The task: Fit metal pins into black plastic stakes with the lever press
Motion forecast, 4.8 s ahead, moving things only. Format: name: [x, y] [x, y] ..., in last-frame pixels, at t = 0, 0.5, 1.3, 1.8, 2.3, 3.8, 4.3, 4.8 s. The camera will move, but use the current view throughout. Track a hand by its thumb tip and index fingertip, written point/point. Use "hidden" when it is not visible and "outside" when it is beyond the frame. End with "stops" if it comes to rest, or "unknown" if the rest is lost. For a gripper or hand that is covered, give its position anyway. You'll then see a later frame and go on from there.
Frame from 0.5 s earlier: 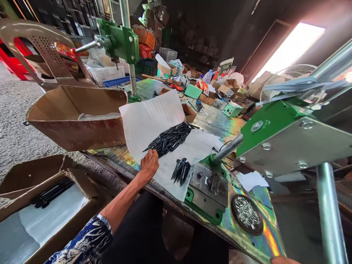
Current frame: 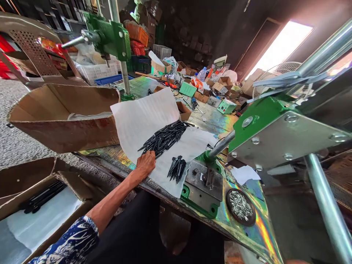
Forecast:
black plastic stake: hidden hidden hidden hidden [164, 161] [189, 199] [185, 195] [194, 186]
left hand: [153, 159]/[153, 157] [154, 160]/[153, 157] [162, 157]/[159, 156] unknown

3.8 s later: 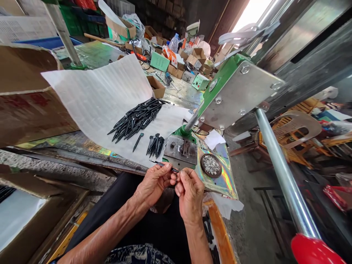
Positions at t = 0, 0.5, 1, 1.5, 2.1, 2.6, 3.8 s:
steel press lever with red knob: [287, 178] [287, 178] [287, 178] [287, 178] [287, 178] [287, 178] [251, 163]
black plastic stake: [165, 167] [161, 165] [169, 156] [178, 142] [181, 139] [183, 138] [193, 139]
left hand: [174, 166]/[171, 169] [174, 165]/[170, 167] [180, 158]/[178, 159] [184, 144]/[183, 147] [187, 141]/[184, 144] [187, 142]/[185, 144] [187, 146]/[189, 144]
right hand: [183, 170]/[181, 176] [180, 170]/[178, 174] [181, 161]/[180, 167] [188, 155]/[185, 152] [197, 190]/[193, 185] [192, 193]/[187, 190] [224, 185]/[224, 182]

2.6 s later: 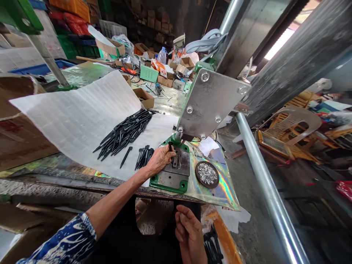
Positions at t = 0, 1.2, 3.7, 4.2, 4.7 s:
steel press lever with red knob: [270, 188] [237, 175] [277, 194] stops
black plastic stake: [171, 149] [182, 149] hidden hidden hidden
left hand: [175, 153]/[174, 155] [177, 157]/[180, 154] [134, 158]/[135, 155] [125, 164]/[126, 158] [132, 160]/[130, 159]
right hand: [182, 213]/[179, 208] [207, 206]/[212, 199] unknown

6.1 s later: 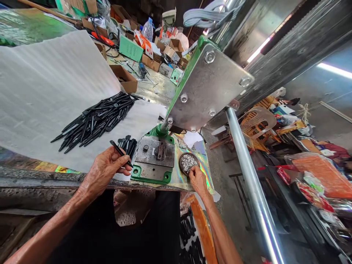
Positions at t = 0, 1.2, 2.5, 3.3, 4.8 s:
black plastic stake: [121, 153] [133, 166] [131, 177] [138, 164] [157, 140]
left hand: [133, 156]/[126, 156] [143, 166]/[138, 166] [137, 176]/[135, 175] [146, 167]/[146, 168] [159, 146]/[159, 147]
right hand: [192, 171]/[190, 171] [192, 166]/[193, 170] [144, 192]/[148, 196] [150, 174]/[153, 179] unknown

